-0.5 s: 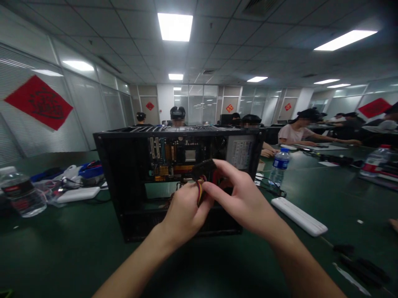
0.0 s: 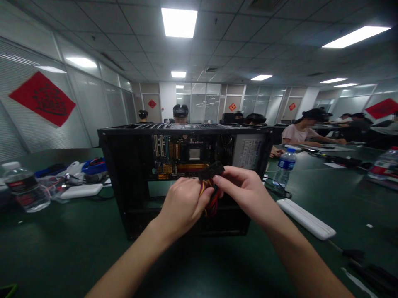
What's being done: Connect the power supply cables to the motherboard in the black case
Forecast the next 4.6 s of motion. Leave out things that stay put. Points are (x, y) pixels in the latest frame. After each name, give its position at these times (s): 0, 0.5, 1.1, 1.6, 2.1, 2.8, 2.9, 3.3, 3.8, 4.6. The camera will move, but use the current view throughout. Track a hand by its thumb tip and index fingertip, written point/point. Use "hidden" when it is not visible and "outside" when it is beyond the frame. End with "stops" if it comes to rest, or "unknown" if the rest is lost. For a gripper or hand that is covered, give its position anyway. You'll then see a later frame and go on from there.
power supply cable bundle with black connector: (210, 184) (211, 184) (193, 190) (194, 190) (195, 190) (195, 190) (196, 190) (195, 190) (195, 191) (192, 190)
left hand: (210, 189)/(205, 196) (213, 195)/(203, 198) (188, 189)/(187, 196) (188, 179)/(188, 189) (188, 181)/(184, 185) (189, 180)/(185, 182) (190, 180)/(185, 182) (190, 181)/(187, 190) stops
right hand: (212, 179)/(211, 186) (208, 186)/(206, 191) (197, 185)/(196, 187) (202, 178)/(204, 184) (202, 180)/(203, 185) (203, 180)/(202, 183) (203, 180)/(202, 183) (203, 180)/(203, 181) (200, 180)/(197, 186) (194, 183)/(191, 186)

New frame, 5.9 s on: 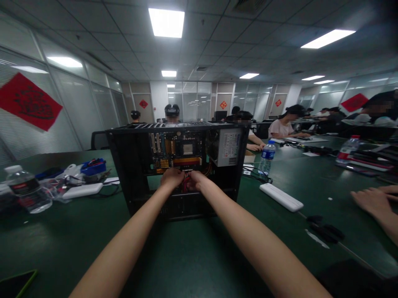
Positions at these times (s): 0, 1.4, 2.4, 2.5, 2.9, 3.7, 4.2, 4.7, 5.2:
right hand: (186, 173)/(185, 175) (187, 174)/(187, 172) (188, 174)/(188, 171) (188, 174)/(188, 171) (188, 173)/(188, 170) (194, 172)/(192, 177) (191, 178)/(190, 172) (204, 188)/(208, 185) (189, 189)/(193, 195)

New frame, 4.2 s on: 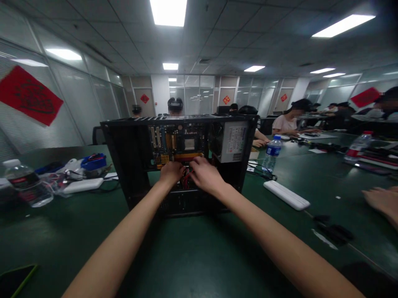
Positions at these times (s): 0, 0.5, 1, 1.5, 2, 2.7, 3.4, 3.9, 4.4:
left hand: (185, 168)/(183, 170) (184, 167)/(182, 169) (188, 170)/(185, 173) (191, 174)/(186, 175) (191, 177)/(186, 177) (192, 177)/(188, 182) (187, 171)/(185, 177) (183, 169)/(182, 174) (185, 168)/(183, 174)
right hand: (192, 175)/(192, 169) (206, 186)/(210, 183) (190, 187)/(194, 193) (191, 185)/(197, 192) (191, 185)/(197, 192) (191, 186)/(198, 193) (196, 198)/(190, 197) (203, 194)/(203, 198) (191, 186)/(193, 189)

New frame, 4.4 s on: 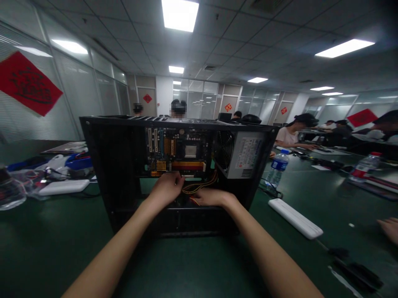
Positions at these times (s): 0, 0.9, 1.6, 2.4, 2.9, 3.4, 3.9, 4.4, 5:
power supply cable bundle with black connector: (188, 188) (187, 174) (190, 182) (190, 184) (189, 189) (184, 186) (188, 187) (190, 186) (192, 186)
left hand: (183, 178)/(180, 185) (187, 171)/(188, 170) (192, 178)/(192, 169) (192, 177)/(195, 169) (188, 180)/(188, 185) (176, 175)/(173, 185) (183, 180)/(179, 185) (185, 178)/(179, 181) (198, 184)/(192, 192)
right hand: (188, 200)/(190, 203) (182, 187)/(185, 184) (191, 176)/(188, 173) (193, 177)/(196, 168) (197, 173)/(200, 166) (197, 177)/(199, 172) (196, 180)/(198, 175) (195, 179)/(197, 174) (196, 176)/(195, 172)

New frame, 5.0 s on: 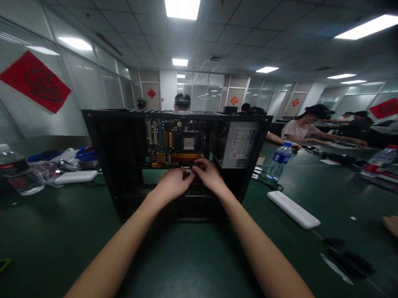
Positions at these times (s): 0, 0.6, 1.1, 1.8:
right hand: (193, 167)/(193, 163) (195, 172)/(192, 173) (196, 171)/(195, 174) (196, 171)/(195, 172)

